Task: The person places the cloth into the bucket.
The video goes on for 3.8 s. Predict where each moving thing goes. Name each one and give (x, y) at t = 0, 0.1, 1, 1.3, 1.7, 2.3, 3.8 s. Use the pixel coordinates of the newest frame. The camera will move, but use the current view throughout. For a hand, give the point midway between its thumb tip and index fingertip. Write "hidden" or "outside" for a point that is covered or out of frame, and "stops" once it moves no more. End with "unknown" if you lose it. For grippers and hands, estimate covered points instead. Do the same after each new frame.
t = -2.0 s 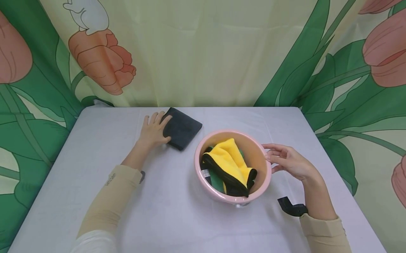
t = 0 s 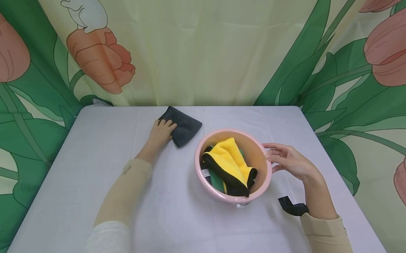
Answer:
dark gray folded cloth: (181, 126) (181, 126) (183, 127) (182, 123) (181, 116) (192, 111) (237, 164)
left hand: (175, 131) (175, 131) (177, 128) (175, 123) (172, 115) (180, 110) (229, 161)

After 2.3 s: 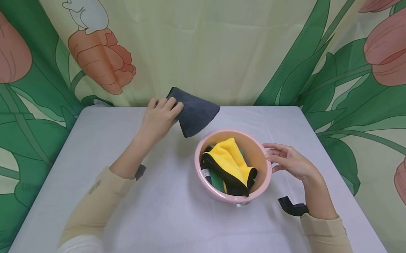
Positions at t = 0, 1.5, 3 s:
dark gray folded cloth: (192, 111) (236, 163) (238, 164)
left hand: (180, 110) (229, 161) (231, 171)

